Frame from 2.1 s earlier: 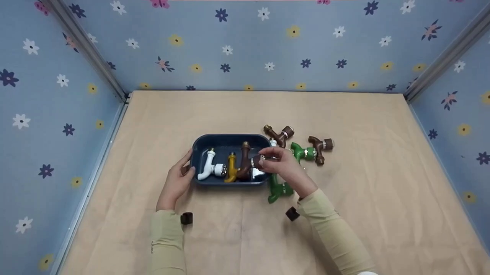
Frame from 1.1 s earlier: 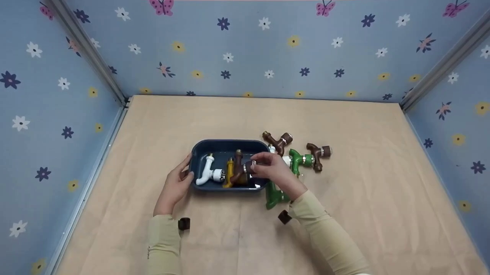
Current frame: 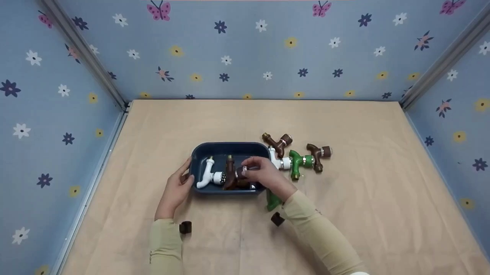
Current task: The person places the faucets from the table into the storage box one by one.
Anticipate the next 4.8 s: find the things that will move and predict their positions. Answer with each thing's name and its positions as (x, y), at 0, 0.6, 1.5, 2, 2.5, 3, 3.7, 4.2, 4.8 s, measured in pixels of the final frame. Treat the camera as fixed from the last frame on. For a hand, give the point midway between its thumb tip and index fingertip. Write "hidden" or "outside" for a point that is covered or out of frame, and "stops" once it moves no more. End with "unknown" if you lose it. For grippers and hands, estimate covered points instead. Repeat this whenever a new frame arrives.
right hand: (237, 167) (235, 166) (244, 157) (247, 156) (251, 155) (264, 151) (281, 153) (284, 161) (286, 170)

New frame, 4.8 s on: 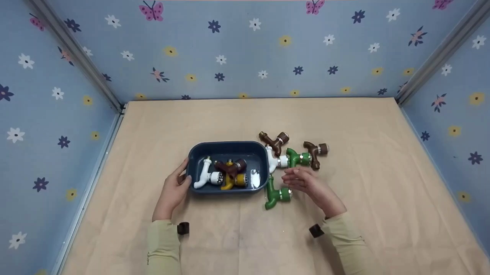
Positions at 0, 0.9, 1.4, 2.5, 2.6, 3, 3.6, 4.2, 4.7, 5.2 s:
right hand: (283, 168) (283, 176) (282, 183) (283, 185) (283, 186) (285, 186) (289, 187) (289, 187) (286, 183) (281, 179)

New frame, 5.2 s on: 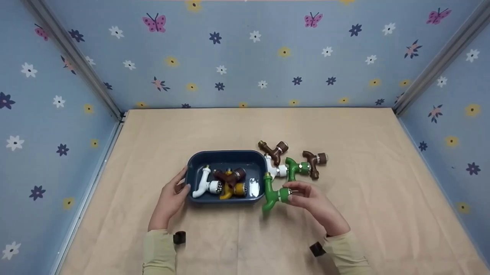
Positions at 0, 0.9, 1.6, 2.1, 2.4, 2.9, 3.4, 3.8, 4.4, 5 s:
green faucet: (273, 196) (260, 189) (244, 186) (235, 182) (225, 181) (214, 183) (211, 184) (210, 185) (206, 183) (206, 183)
right hand: (280, 189) (267, 183) (252, 179) (242, 174) (230, 173) (216, 175) (214, 179) (212, 180) (215, 178) (219, 173)

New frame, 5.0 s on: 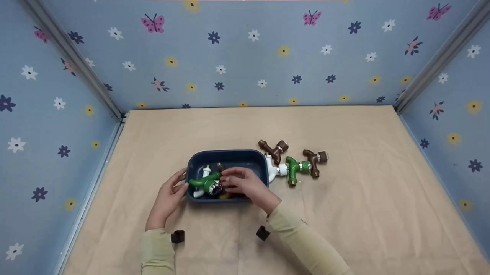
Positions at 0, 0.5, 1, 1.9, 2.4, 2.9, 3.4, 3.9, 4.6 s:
right hand: (219, 173) (232, 166) (244, 161) (268, 156) (286, 152) (312, 151) (326, 151) (326, 148) (322, 148)

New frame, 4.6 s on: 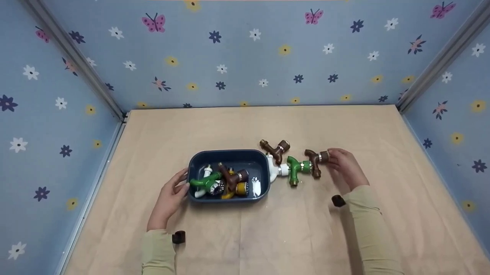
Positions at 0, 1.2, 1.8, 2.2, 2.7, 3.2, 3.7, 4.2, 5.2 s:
brown faucet: (316, 159) (320, 163) (326, 167) (324, 167) (316, 167) (304, 166) (277, 166) (258, 171) (251, 176)
right hand: (323, 148) (327, 154) (334, 159) (333, 160) (323, 158) (311, 157) (283, 156) (263, 161) (251, 167)

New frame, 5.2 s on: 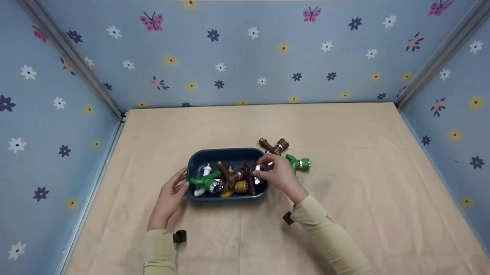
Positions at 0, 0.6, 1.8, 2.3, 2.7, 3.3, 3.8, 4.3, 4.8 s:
right hand: (250, 165) (247, 169) (272, 155) (290, 155) (306, 156) (320, 157) (319, 156) (311, 153) (304, 155)

